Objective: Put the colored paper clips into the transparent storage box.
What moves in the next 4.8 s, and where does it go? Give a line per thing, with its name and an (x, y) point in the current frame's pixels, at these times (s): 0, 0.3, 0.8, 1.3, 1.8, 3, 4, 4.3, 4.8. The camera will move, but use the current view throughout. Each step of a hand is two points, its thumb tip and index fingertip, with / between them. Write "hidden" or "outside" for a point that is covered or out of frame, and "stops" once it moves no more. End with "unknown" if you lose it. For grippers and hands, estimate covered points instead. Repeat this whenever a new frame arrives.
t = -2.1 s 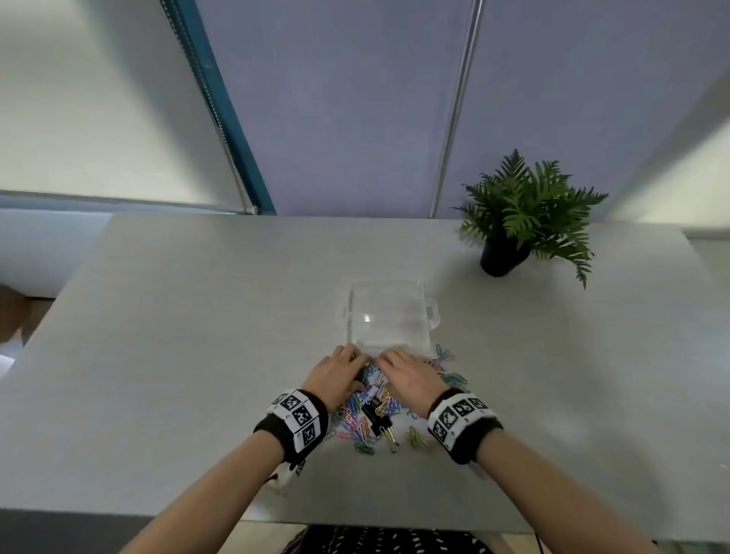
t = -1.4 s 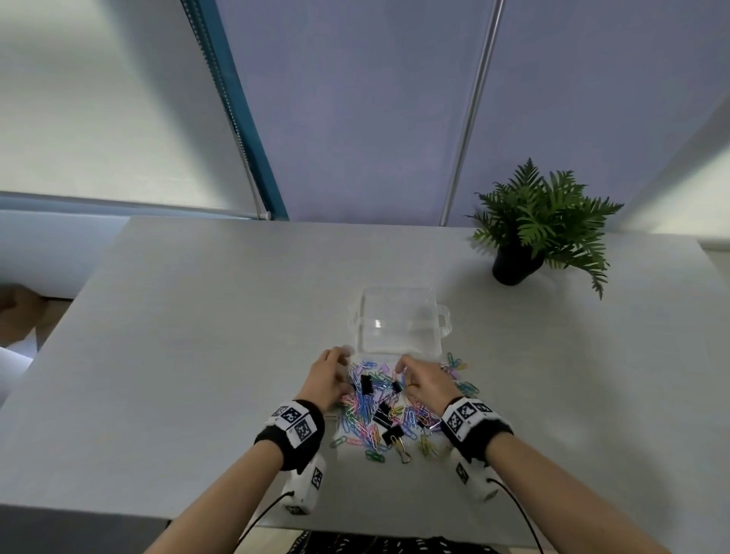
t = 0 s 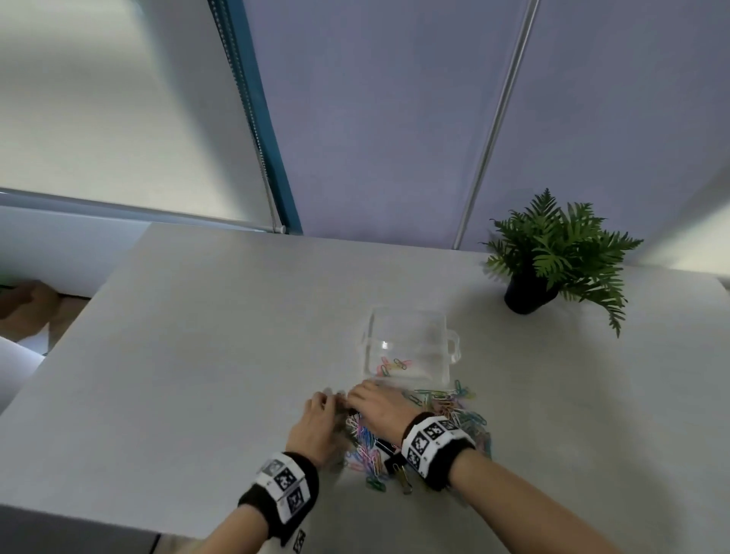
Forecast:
pile of colored paper clips: (411, 434) (403, 437) (407, 444) (407, 444) (407, 444) (407, 444) (407, 444) (416, 443) (423, 460)
left hand: (349, 435)/(339, 392) (362, 450)/(340, 394) (339, 426)/(343, 426) (336, 426)/(340, 421) (372, 356)/(382, 344) (333, 417)/(327, 411) (353, 361)/(370, 355) (321, 461)/(317, 387) (326, 426)/(324, 415)
right hand: (363, 414)/(349, 399) (370, 442)/(356, 398) (376, 411)/(378, 407) (393, 405)/(387, 400) (421, 359)/(415, 352) (378, 445)/(361, 432) (415, 358)/(408, 356) (379, 453)/(354, 404) (346, 419)/(344, 401)

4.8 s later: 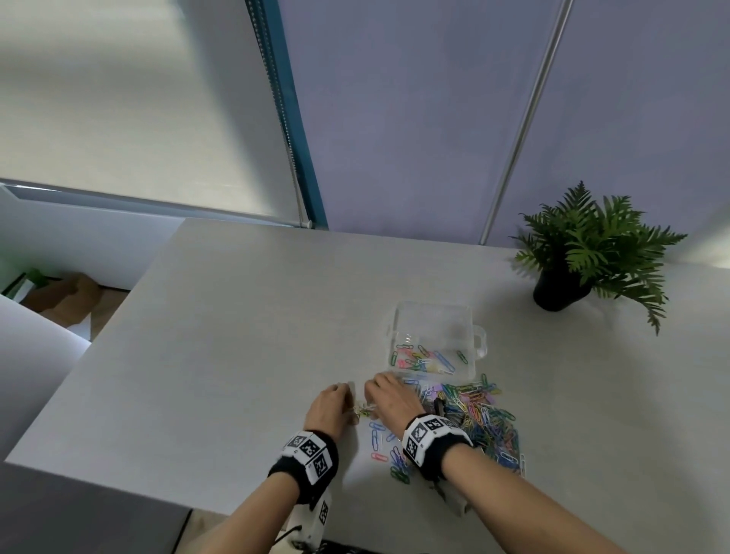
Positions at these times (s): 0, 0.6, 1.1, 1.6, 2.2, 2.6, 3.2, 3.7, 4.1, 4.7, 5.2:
left hand: (352, 416)/(350, 405) (364, 404)/(368, 404) (391, 352)/(416, 351) (345, 453)/(349, 394) (376, 435)/(375, 422) (371, 427)/(372, 428) (320, 423)/(333, 423) (407, 346)/(417, 347) (337, 416)/(336, 385) (343, 414)/(345, 417) (326, 424)/(330, 406)
right hand: (371, 410)/(369, 392) (404, 398)/(407, 393) (446, 356)/(436, 350) (374, 464)/(377, 409) (397, 447)/(389, 410) (403, 433)/(398, 426) (384, 423)/(377, 416) (443, 351)/(438, 348) (412, 429)/(400, 418) (432, 478)/(423, 467) (410, 427)/(411, 425)

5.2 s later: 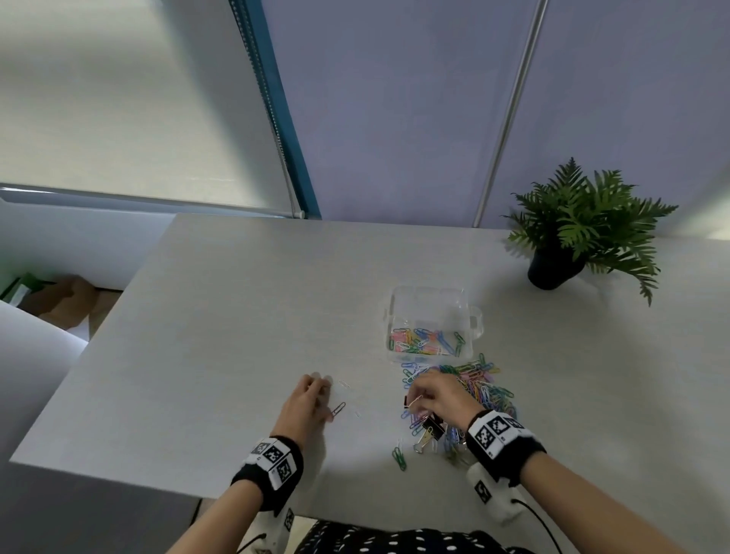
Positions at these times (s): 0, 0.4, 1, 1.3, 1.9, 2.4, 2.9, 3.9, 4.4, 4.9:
left hand: (327, 410)/(329, 392) (344, 399)/(347, 381) (350, 412)/(353, 403) (343, 395)/(349, 396) (352, 398)/(356, 391) (358, 395)/(358, 391) (411, 325)/(415, 323) (399, 386)/(401, 378) (389, 375)/(389, 378) (392, 346)/(395, 342)
right hand: (410, 408)/(410, 406) (419, 373)/(422, 371) (411, 354)/(402, 348) (442, 453)/(418, 435) (401, 428)/(400, 425) (404, 441)/(406, 442) (430, 331)/(428, 328) (418, 396)/(418, 374) (421, 391)/(417, 385) (436, 353)/(441, 350)

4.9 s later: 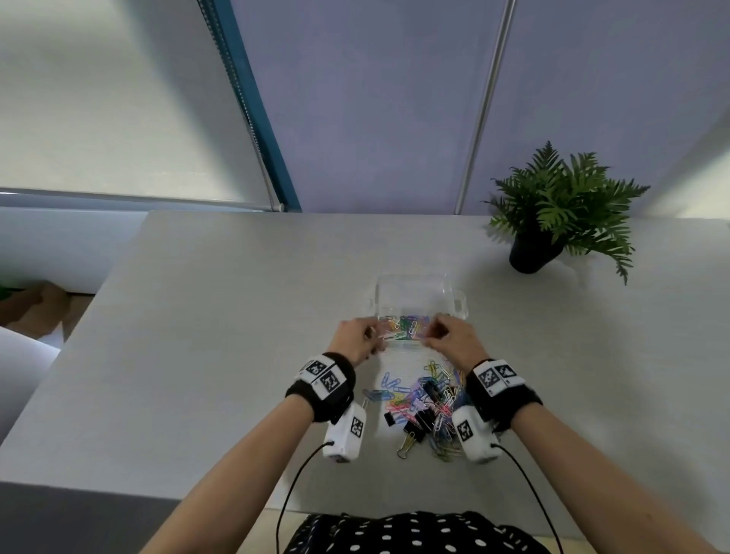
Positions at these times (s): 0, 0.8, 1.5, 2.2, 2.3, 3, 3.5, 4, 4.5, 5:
left hand: (378, 337)/(381, 333) (378, 407)/(376, 367) (373, 390)/(379, 384) (389, 349)/(392, 346) (397, 389)/(400, 366) (373, 381)/(373, 380) (384, 333)/(387, 331) (356, 407)/(360, 374) (374, 396)/(376, 393) (380, 392)/(382, 386)
right hand: (422, 342)/(427, 338) (392, 391)/(383, 362) (405, 374)/(407, 371) (410, 349)/(406, 342) (405, 369)/(404, 357) (408, 396)/(405, 388) (417, 334)/(419, 338) (395, 393)/(388, 372) (397, 385)/(392, 376) (398, 384)/(390, 378)

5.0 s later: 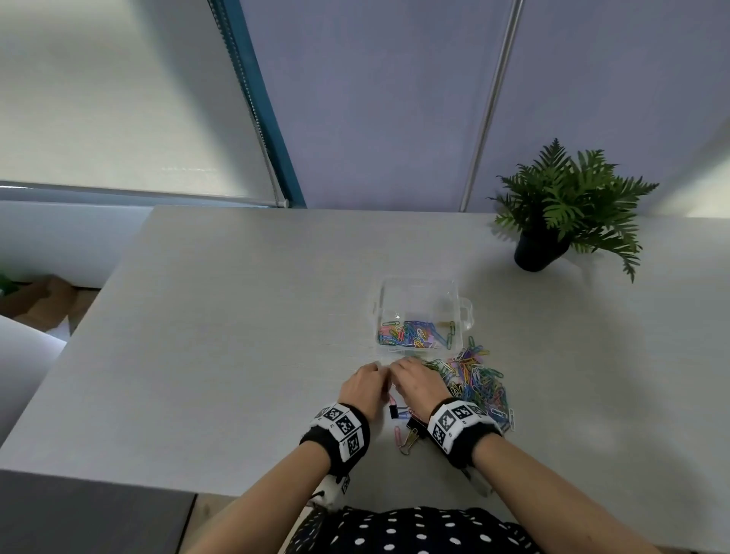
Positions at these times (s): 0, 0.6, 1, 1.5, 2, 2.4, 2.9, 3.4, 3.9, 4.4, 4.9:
pile of colored paper clips: (465, 391) (465, 391) (465, 391) (465, 391) (465, 391) (465, 391) (465, 391) (465, 391) (455, 404) (435, 405) (434, 399)
large black binder clip: (417, 426) (417, 426) (417, 426) (417, 426) (417, 426) (417, 426) (417, 426) (417, 426) (418, 434) (400, 453) (400, 453)
mint green binder clip: hidden hidden hidden hidden hidden hidden (476, 425) (476, 425) (457, 416) (434, 429) (434, 429)
left hand: (383, 388)/(386, 382) (382, 387)/(389, 384) (400, 389)/(403, 380) (396, 383)/(398, 380) (400, 328)/(405, 329) (410, 382)/(425, 365) (405, 360)/(411, 362) (376, 360)/(385, 338) (407, 427)/(432, 397) (390, 365)/(416, 330) (409, 374)/(422, 350)
right hand: (401, 380)/(394, 374) (409, 379)/(405, 377) (421, 316)/(417, 311) (443, 370)/(430, 363) (439, 379)/(435, 375) (432, 384)/(433, 381) (435, 361)/(436, 360) (457, 358)/(451, 351) (448, 423)/(437, 375) (471, 367)/(478, 347) (430, 390)/(429, 369)

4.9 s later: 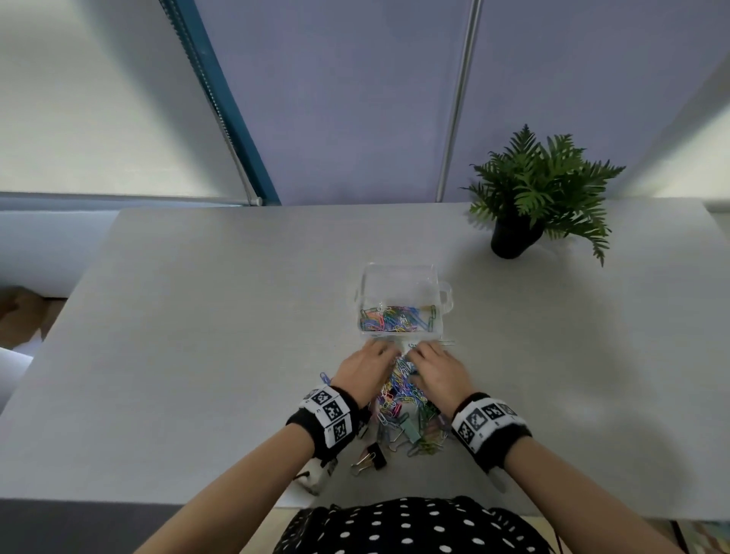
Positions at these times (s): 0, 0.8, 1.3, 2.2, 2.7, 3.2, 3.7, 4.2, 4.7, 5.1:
transparent plastic storage box: (400, 300) (400, 300) (400, 300) (400, 300) (400, 300) (400, 300) (400, 300) (400, 300) (400, 300) (391, 288)
left hand: (390, 369)/(402, 344) (377, 364)/(379, 359) (379, 312)/(394, 303) (392, 357)/(392, 354) (370, 307)/(373, 305) (402, 367)/(413, 352) (404, 365)/(408, 358) (403, 345)/(406, 344) (372, 306)/(383, 290) (366, 333)/(379, 302)
right hand: (412, 383)/(410, 362) (416, 350)/(416, 354) (428, 316)/(418, 316) (412, 369)/(414, 363) (419, 315)/(417, 312) (445, 347)/(450, 328) (426, 376)/(422, 367) (422, 356)/(423, 352) (408, 312)/(407, 306) (430, 323)/(413, 307)

